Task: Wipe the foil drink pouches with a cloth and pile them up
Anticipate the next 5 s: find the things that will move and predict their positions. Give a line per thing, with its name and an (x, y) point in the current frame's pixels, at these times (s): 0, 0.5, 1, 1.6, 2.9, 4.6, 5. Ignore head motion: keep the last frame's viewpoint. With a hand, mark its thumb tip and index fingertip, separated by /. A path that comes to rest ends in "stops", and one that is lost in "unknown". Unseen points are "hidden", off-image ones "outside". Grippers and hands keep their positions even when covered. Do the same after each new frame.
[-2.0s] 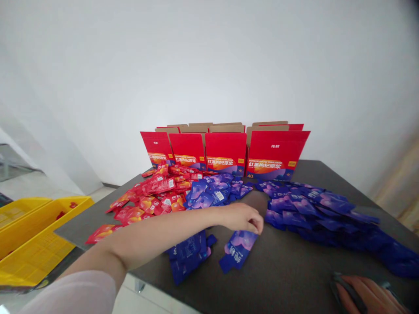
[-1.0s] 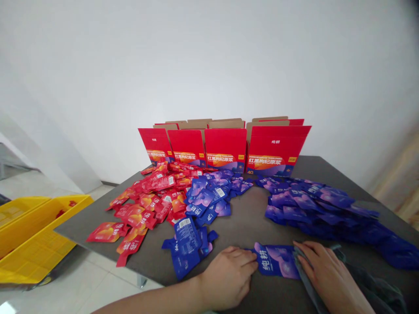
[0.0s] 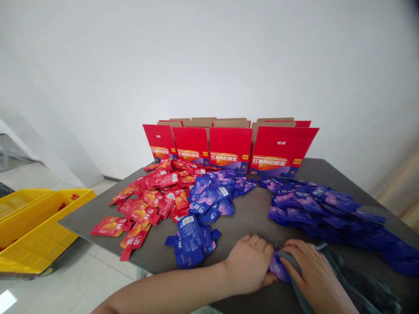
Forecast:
gray-green wiping cloth: (350, 281) (331, 276) (308, 287) (321, 279) (321, 271) hidden hidden
blue foil drink pouch: (280, 266) (279, 254) (276, 264) (283, 266) hidden hidden hidden
blue foil drink pouch: (190, 240) (190, 240) (190, 240) (190, 240) hidden (274, 239) (272, 246)
left hand: (278, 282)/(270, 254) (261, 248)/(273, 243) (254, 272)/(258, 266) (258, 280)/(259, 269) (308, 187)/(310, 190) (292, 260)/(270, 224) (254, 253)/(256, 228)
right hand: (286, 259)/(285, 252) (324, 253)/(323, 243) (292, 263)/(292, 253) (308, 261)/(310, 257) (312, 263)/(312, 257) unknown

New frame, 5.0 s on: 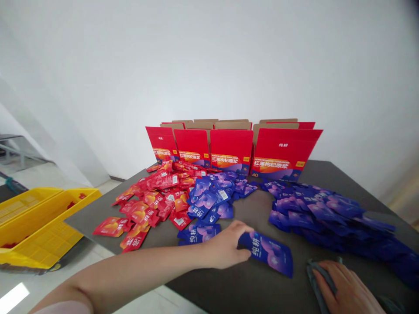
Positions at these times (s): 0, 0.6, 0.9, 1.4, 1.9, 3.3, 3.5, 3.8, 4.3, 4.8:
gray-green wiping cloth: hidden (352, 294) (340, 288) (340, 292) (334, 269) (354, 295) (325, 296) (350, 292) (335, 288) (346, 287)
blue foil drink pouch: (270, 253) (284, 272) (300, 274) (302, 275) (291, 272) (290, 256) (287, 261) (282, 268) (293, 267) (283, 274)
left hand: (252, 259)/(256, 232) (270, 292)/(276, 276) (276, 290)/(277, 271) (278, 285)/(274, 271) (277, 280)/(271, 273) (271, 257)/(273, 256) (268, 269)/(273, 264) (264, 276)/(275, 276) (269, 273)/(273, 256) (272, 272)/(278, 248)

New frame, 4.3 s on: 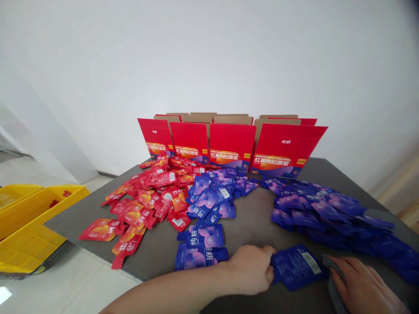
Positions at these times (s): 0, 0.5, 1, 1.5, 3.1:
gray-green wiping cloth: (335, 283) (349, 285) hidden hidden (346, 300)
blue foil drink pouch: (296, 266) (286, 273) (300, 273) (298, 268) (306, 273)
left hand: (273, 274)/(276, 255) (276, 273)/(281, 247) (274, 265)/(278, 244) (275, 263)/(281, 250) (292, 275)/(282, 268)
right hand: (329, 274)/(322, 261) (296, 275)/(285, 263) unknown

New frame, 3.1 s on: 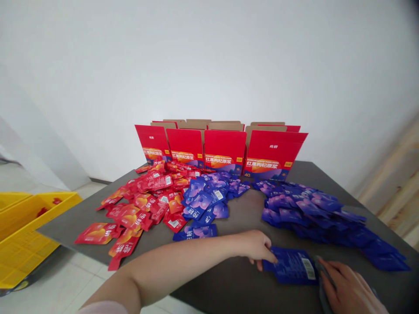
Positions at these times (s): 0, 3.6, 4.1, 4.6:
gray-green wiping cloth: (325, 286) (333, 274) hidden hidden
blue foil drink pouch: (198, 232) (198, 232) (198, 232) (209, 238)
left hand: (280, 269)/(271, 262) (255, 287)/(261, 270) (211, 261)/(215, 241) (210, 250)/(208, 237)

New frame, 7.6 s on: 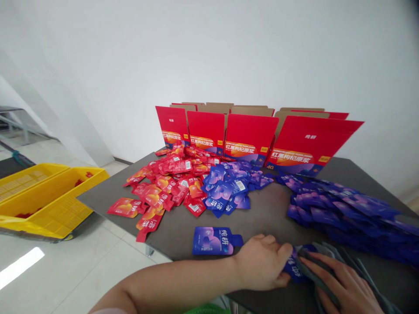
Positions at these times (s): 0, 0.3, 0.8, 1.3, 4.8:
gray-green wiping cloth: (340, 270) (345, 270) (352, 269) (344, 264) hidden
blue foil drink pouch: (296, 264) (297, 261) (292, 262) (295, 255) (329, 214)
left hand: (290, 278)/(290, 249) (286, 278)/(290, 243) (290, 284)/(289, 235) (287, 272)/(282, 236) (310, 213)/(317, 207)

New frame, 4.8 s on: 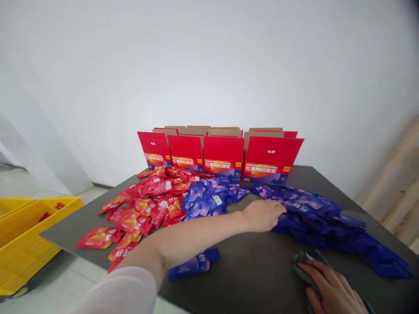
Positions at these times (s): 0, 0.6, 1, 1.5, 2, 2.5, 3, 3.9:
blue foil drink pouch: (192, 266) (209, 263) (279, 274) (284, 275) (269, 265) (280, 267) (273, 263) (273, 264)
left hand: (277, 219)/(284, 213) (225, 269)/(220, 255) (263, 265)/(264, 261) (268, 282)/(269, 261) (276, 289)/(263, 257) (267, 275)/(264, 257) (265, 273)/(264, 243) (265, 272)/(266, 247)

